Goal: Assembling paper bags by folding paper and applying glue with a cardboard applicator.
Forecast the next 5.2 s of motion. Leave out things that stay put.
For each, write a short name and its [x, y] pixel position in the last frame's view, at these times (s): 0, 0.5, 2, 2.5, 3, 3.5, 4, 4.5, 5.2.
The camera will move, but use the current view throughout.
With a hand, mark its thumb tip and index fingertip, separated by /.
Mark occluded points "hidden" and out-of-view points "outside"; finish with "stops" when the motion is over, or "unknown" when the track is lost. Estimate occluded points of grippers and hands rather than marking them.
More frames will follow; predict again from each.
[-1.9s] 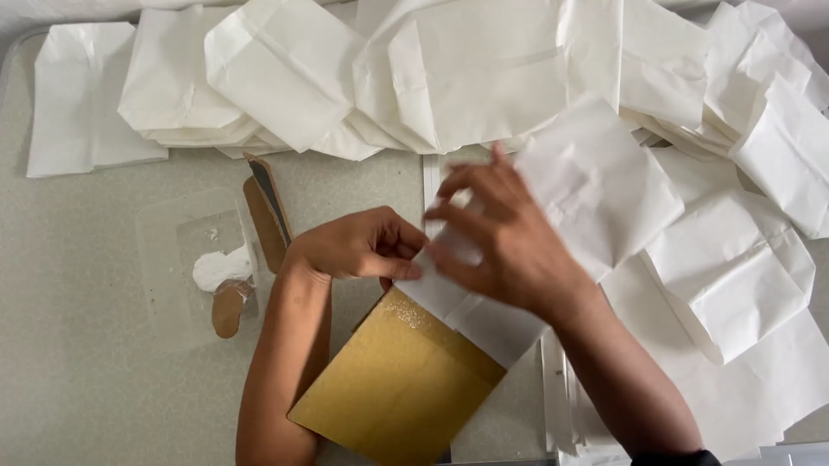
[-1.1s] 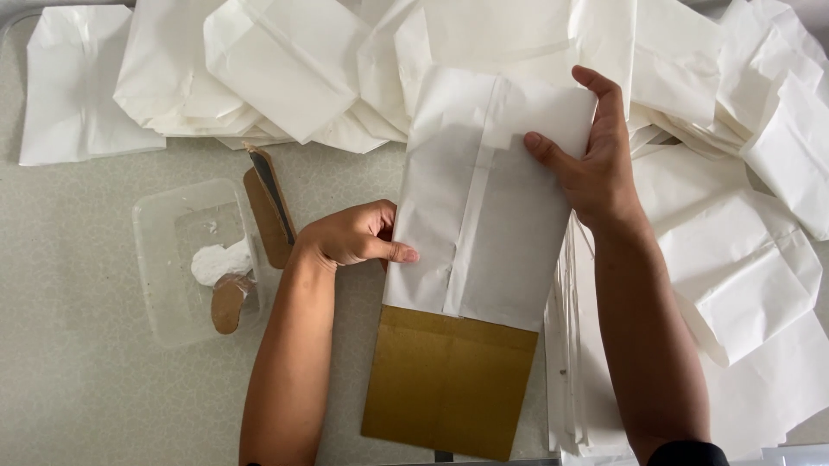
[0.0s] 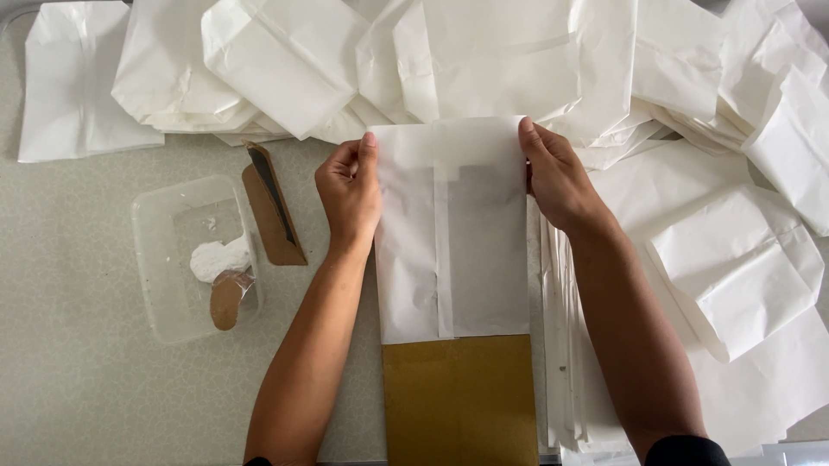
white paper bag: [452, 230] [460, 240] [461, 243] [460, 244] [459, 244] [460, 246] [466, 254] [461, 246] [455, 246]
gold cardboard template: [460, 401] [481, 396] [469, 390] [466, 395] [465, 396] [469, 399] [470, 398] [458, 395] [473, 394]
left hand: [367, 140]/[383, 153] [381, 154]/[382, 162] [523, 340]/[520, 315] [522, 340]/[518, 314] [521, 341]/[517, 314] [520, 343]/[520, 313] [481, 278]/[474, 243] [473, 270]/[433, 216] [502, 284]/[521, 240]
right hand: [527, 128]/[506, 149] [519, 131]/[523, 176] [452, 163]/[462, 136] [458, 161]/[466, 157] [427, 170]/[456, 173] [420, 186]/[482, 174] [419, 210]/[459, 215] [416, 194]/[455, 202] [417, 185]/[441, 199]

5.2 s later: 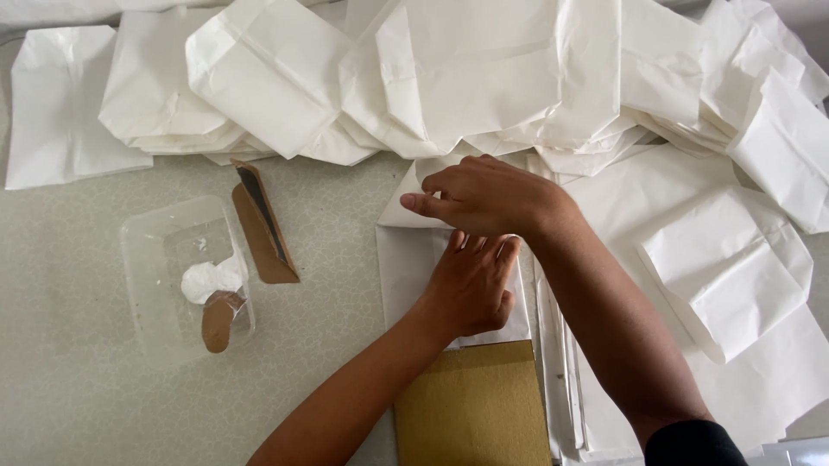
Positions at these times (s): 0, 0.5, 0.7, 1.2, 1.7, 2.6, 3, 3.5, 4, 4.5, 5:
gold cardboard template: [469, 406] [468, 409] [449, 409] [464, 411] stops
left hand: [496, 292]/[513, 247] [449, 273]/[429, 241] [429, 268]/[381, 225] [436, 269]/[427, 228] [434, 253]/[425, 253] [442, 269]/[434, 200] [453, 272]/[436, 202] [447, 267]/[439, 204] stops
right hand: [406, 198]/[431, 210] [414, 200]/[440, 216] [414, 204]/[439, 218] [431, 247]/[438, 229] [475, 238]/[472, 215] [458, 274]/[452, 216] [447, 285]/[449, 215] [449, 286]/[450, 215] [448, 287]/[451, 217] stops

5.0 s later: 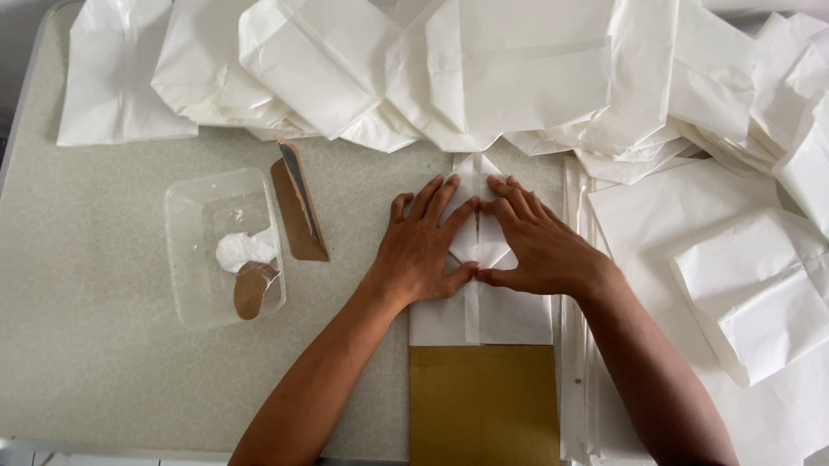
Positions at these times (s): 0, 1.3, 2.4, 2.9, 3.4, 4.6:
small cardboard glue applicator: [251, 290] [225, 251] [507, 255] [500, 275] [498, 279] [491, 264]
left hand: [476, 266]/[476, 201] [480, 268]/[487, 206] [461, 241]/[483, 211] [461, 241]/[483, 210] [463, 244]/[483, 211] [456, 241]/[484, 209]
right hand: [473, 287]/[481, 213] [226, 235]/[220, 236] [499, 239]/[491, 230] [484, 261]/[484, 258] [481, 268]/[481, 262] [483, 251]/[474, 238]

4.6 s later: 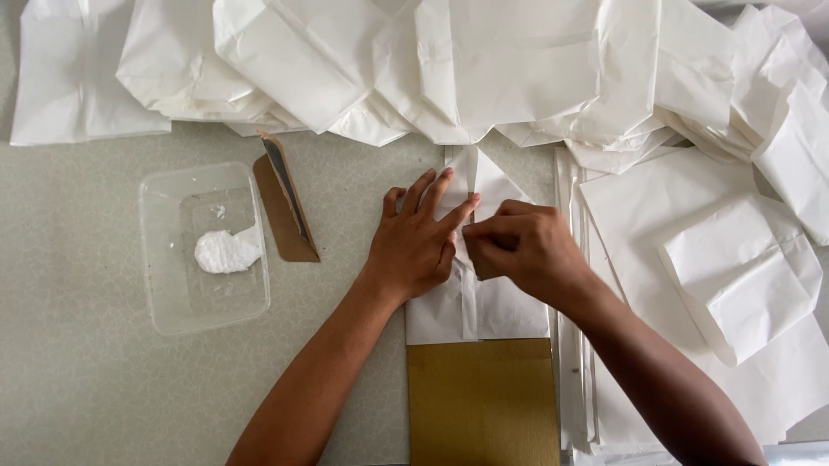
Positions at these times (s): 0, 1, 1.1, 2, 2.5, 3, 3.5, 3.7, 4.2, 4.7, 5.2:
small cardboard glue applicator: [484, 258] [486, 279] [492, 283] [488, 254] [491, 221] [487, 260] [513, 247] [506, 241] [500, 257] [489, 267] [439, 247]
left hand: [449, 235]/[476, 203] [451, 235]/[476, 203] [451, 234]/[477, 203] [450, 237]/[477, 202] [448, 238]/[475, 204] [450, 236]/[476, 203] [449, 237]/[477, 204] [449, 236]/[477, 204] [452, 236]/[478, 205] [452, 236]/[477, 207] [448, 257]/[472, 225]
right hand: [477, 244]/[467, 232] [474, 258]/[480, 253] [478, 271]/[487, 261] [491, 276]/[496, 281] [484, 236]/[494, 257] [488, 286]/[497, 287] [499, 249]/[497, 251] [509, 234]/[514, 219] [497, 242]/[503, 235] [486, 255]/[498, 253] [437, 248]/[435, 210]

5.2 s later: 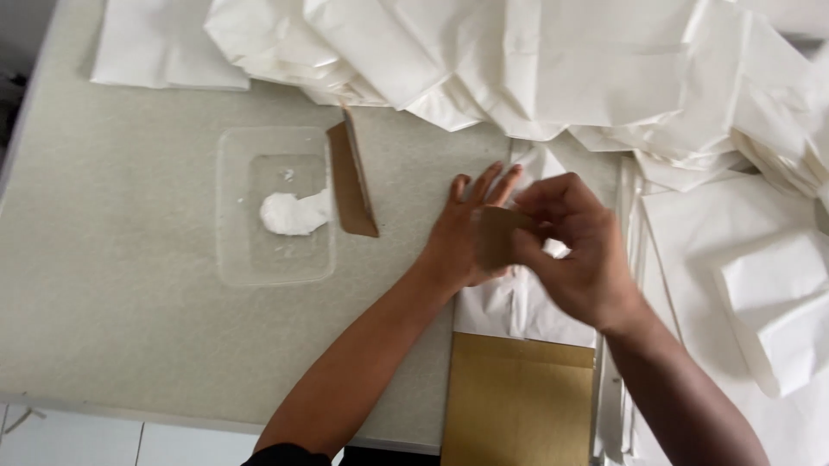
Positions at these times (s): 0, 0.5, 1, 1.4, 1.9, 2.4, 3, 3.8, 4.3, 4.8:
white paper bag: [525, 259] [533, 253] [537, 252] [530, 257] [527, 281] [528, 276] [534, 287] [540, 292] stops
gold cardboard template: [519, 403] [519, 403] [519, 403] [519, 402] [519, 412] [526, 409] [535, 412] [544, 412] stops
small cardboard glue applicator: [499, 238] [288, 271] stops
left hand: [503, 250]/[532, 221] [529, 254]/[517, 233] [522, 220]/[520, 221] [497, 213]/[511, 182] [504, 225]/[524, 209] [505, 215]/[531, 203] [527, 228]/[527, 229] [526, 252]/[525, 242] [524, 251]/[525, 246] [527, 276]/[513, 262]
right hand: [514, 235]/[518, 198] [286, 322]/[262, 316] [584, 200]/[590, 179] [562, 219]/[575, 181] [555, 231]/[559, 209] [552, 209]/[556, 199] [564, 226]/[555, 221] [561, 279]/[540, 251] [566, 272]/[560, 269] [559, 256]/[560, 258]

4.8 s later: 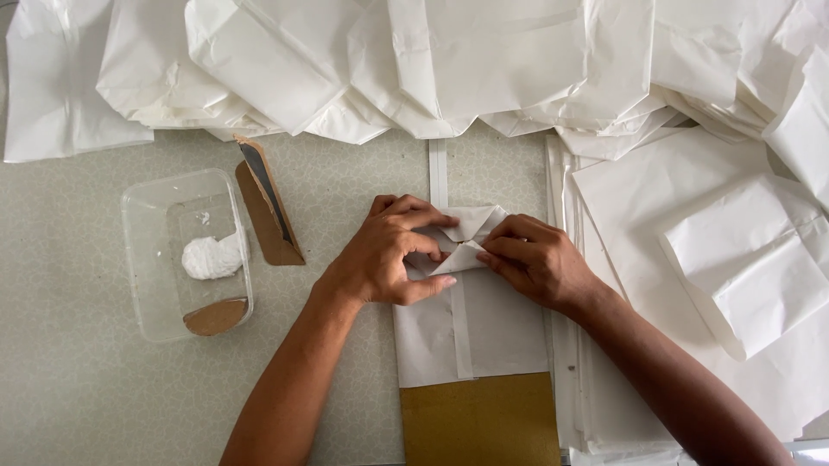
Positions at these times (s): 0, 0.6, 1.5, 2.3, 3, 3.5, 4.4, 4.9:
left hand: [448, 282]/[437, 269] [449, 261]/[444, 258] [455, 252]/[454, 252] [439, 241]/[439, 239] [449, 262]/[446, 254] stops
right hand: [484, 254]/[487, 256] [473, 244]/[473, 247] [469, 244]/[474, 241] [458, 240]/[469, 217] [453, 239]/[474, 211] [463, 236]/[474, 207] [457, 237]/[472, 203] [463, 232]/[483, 200]

